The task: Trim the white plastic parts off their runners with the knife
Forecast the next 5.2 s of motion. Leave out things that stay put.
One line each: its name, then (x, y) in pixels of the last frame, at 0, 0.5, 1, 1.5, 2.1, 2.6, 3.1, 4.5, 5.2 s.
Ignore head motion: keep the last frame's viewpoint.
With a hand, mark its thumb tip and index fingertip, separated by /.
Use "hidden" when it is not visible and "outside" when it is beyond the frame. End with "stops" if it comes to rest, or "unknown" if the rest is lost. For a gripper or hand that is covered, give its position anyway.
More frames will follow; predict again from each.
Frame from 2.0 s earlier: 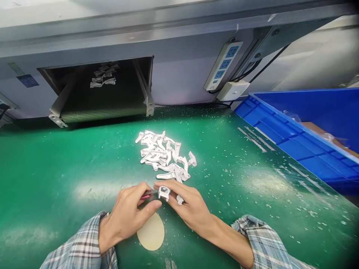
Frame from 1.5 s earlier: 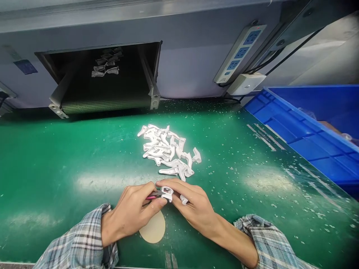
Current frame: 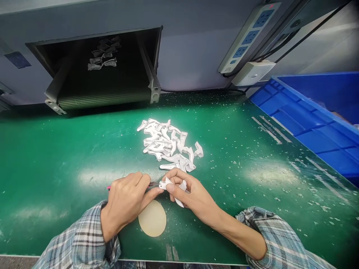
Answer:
pink craft knife: (137, 186) (137, 188) (153, 185) (153, 185) (139, 179) (143, 175) (146, 180) (141, 153) (150, 185)
bunch of white plastic parts: (183, 186) (183, 185) (182, 192) (181, 192) (179, 192) (177, 196) (176, 196) (185, 197) (188, 183)
white plastic part: (167, 186) (166, 185) (171, 177) (170, 177) (166, 178) (162, 181) (163, 181) (178, 184) hidden
white plastic part: hidden hidden hidden hidden hidden hidden (149, 149) (153, 146) (181, 179)
left hand: (159, 187)/(144, 190) (159, 189)/(145, 195) (158, 186)/(163, 181) (157, 187)/(160, 181) (149, 177)/(145, 177) (147, 176)/(155, 168) (162, 194)/(149, 183) (147, 152)/(149, 144) (169, 196)/(159, 187)
right hand: (165, 182)/(166, 184) (166, 181)/(163, 182) (174, 168)/(163, 171) (173, 169)/(163, 173) (169, 173)/(162, 176) (165, 179)/(155, 175) (167, 178)/(159, 176) (168, 181)/(160, 184) (166, 179)/(159, 170)

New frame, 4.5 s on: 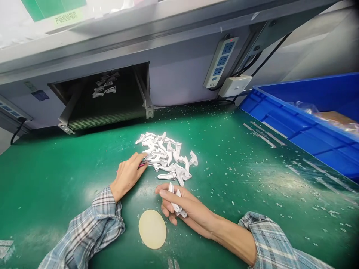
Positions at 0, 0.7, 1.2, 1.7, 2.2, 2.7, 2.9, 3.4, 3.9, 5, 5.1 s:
pink craft knife: (140, 164) (146, 193) (151, 202) (150, 206) (143, 194) (136, 193) (137, 193) (144, 192) (151, 192) (140, 193) (134, 187)
bunch of white plastic parts: (178, 203) (181, 191) (180, 200) (180, 201) (174, 197) (177, 193) (176, 193) (176, 197) (178, 196) (175, 200) (176, 201)
white plastic part: (148, 158) (168, 184) (163, 196) (162, 197) (156, 190) (158, 189) (158, 189) (158, 186) (159, 183) (155, 183) (151, 184)
left hand: (145, 163)/(147, 156) (162, 202)/(154, 195) (162, 205)/(149, 209) (163, 207)/(149, 213) (151, 193)/(153, 187) (155, 193)/(142, 197) (154, 193)/(142, 197) (153, 193)/(146, 198) (154, 194)/(158, 190) (153, 189)/(149, 188) (148, 183)/(147, 182)
right hand: (161, 189)/(156, 192) (161, 187)/(155, 179) (166, 196)/(158, 190) (166, 196)/(158, 193) (158, 195)/(154, 190) (158, 190)/(161, 189) (158, 190)/(162, 190) (161, 184)/(159, 191) (164, 179)/(163, 187) (160, 186)/(155, 181) (160, 187)/(152, 180)

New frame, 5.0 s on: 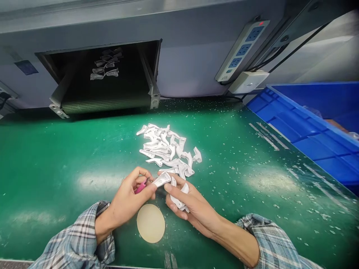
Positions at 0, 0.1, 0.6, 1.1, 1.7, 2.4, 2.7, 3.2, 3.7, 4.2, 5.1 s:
pink craft knife: (141, 188) (135, 182) (144, 177) (147, 183) (147, 202) (140, 165) (152, 193) (153, 198) (156, 200) (144, 194) (137, 189)
bunch of white plastic parts: (179, 197) (180, 199) (180, 199) (180, 200) (181, 196) (182, 201) (184, 188) (182, 201) (184, 204) (180, 196) (183, 191)
white plastic part: (162, 180) (158, 181) (163, 184) (163, 187) (163, 191) hidden hidden hidden hidden hidden hidden
white plastic part: (155, 161) (155, 161) (155, 161) (155, 161) (155, 161) (154, 157) (172, 183) (170, 198) (170, 200) (164, 192) (164, 188)
left hand: (156, 184)/(150, 183) (151, 178)/(149, 177) (142, 178)/(145, 183) (165, 202)/(151, 187) (164, 206)/(147, 212) (145, 164)/(145, 164) (161, 194)/(160, 194) (166, 203)/(152, 205) (164, 201)/(150, 208) (154, 189)/(159, 187) (158, 190)/(143, 192)
right hand: (164, 183)/(156, 175) (164, 184)/(154, 175) (166, 181)/(157, 181) (166, 184)/(159, 187) (166, 190)/(156, 191) (165, 187)/(160, 190) (165, 182)/(161, 180) (167, 195)/(160, 191) (169, 194)/(163, 192) (158, 197)/(158, 190) (164, 187)/(164, 190)

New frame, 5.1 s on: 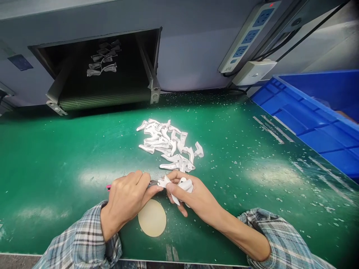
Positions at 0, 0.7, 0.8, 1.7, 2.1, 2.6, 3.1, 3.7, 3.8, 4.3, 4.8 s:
pink craft knife: (137, 185) (152, 179) (153, 181) (148, 183) (141, 179) (139, 182) (147, 180) (147, 190) (147, 192) (135, 158) (138, 163)
bunch of white plastic parts: (185, 186) (185, 191) (186, 190) (183, 191) (181, 194) (178, 197) (181, 196) (183, 195) (182, 195) (178, 187) (178, 191)
white plastic part: (165, 184) (170, 179) (171, 179) (168, 179) (165, 184) (159, 188) (163, 183) (164, 189) (163, 191) (168, 177) hidden
white plastic part: (146, 149) (146, 149) (146, 149) (146, 149) (146, 149) (146, 149) (146, 149) (146, 149) (146, 149) (146, 149) (152, 155)
left hand: (159, 186)/(144, 188) (150, 179)/(157, 181) (154, 181)/(160, 181) (156, 184)/(155, 181) (152, 180)/(146, 180) (150, 177)/(158, 171) (160, 192)/(151, 184) (167, 204)/(151, 195) (166, 203)/(148, 199) (140, 158)/(143, 148) (142, 161)/(145, 160)
right hand: (165, 182)/(166, 186) (172, 171)/(167, 181) (174, 171)/(166, 177) (170, 173)/(167, 181) (168, 180)/(163, 185) (165, 185)/(156, 181) (167, 181)/(158, 175) (168, 186)/(158, 183) (167, 189)/(157, 186) (173, 172)/(162, 167) (167, 176)/(161, 171)

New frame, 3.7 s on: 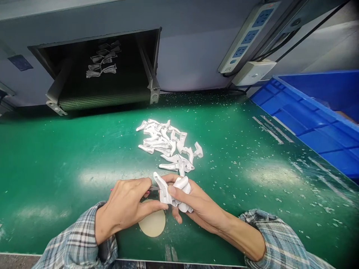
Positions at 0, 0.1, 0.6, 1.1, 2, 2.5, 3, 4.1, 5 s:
pink craft knife: (146, 190) (146, 192) (134, 158) (138, 163) (147, 193) (151, 195) (153, 196) (132, 183) (149, 182)
bunch of white plastic parts: (182, 195) (181, 195) (177, 187) (177, 191) (185, 196) (185, 198) (185, 197) (180, 190) (185, 190)
white plastic part: (163, 189) (162, 190) (166, 176) hidden hidden hidden hidden hidden hidden
white plastic part: (146, 149) (146, 149) (146, 149) (152, 155) (167, 191) (167, 193) (166, 192) (162, 186) (168, 180)
left hand: (166, 204)/(150, 195) (165, 203)/(147, 199) (139, 158)/(142, 148) (142, 161)/(145, 160) (161, 193)/(149, 199) (165, 197)/(148, 201) (163, 196)/(147, 203) (155, 187)/(140, 186) (147, 182)/(154, 184)
right hand: (167, 186)/(157, 183) (166, 189)/(156, 186) (172, 172)/(161, 167) (167, 176)/(160, 171) (168, 189)/(158, 181) (168, 190)/(158, 183) (170, 188)/(161, 183) (161, 191)/(161, 183) (171, 177)/(160, 177)

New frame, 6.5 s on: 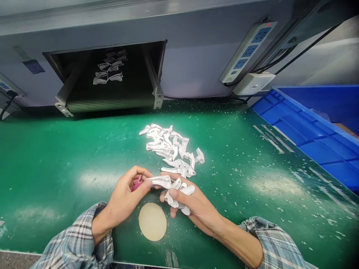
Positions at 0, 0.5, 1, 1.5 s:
pink craft knife: (136, 184) (146, 180) (148, 182) (142, 189)
white plastic part: (161, 181) (161, 184) (161, 185) (162, 189)
left hand: (153, 181)/(152, 179) (145, 179)/(147, 182) (163, 197)/(150, 186) (163, 201)/(148, 195)

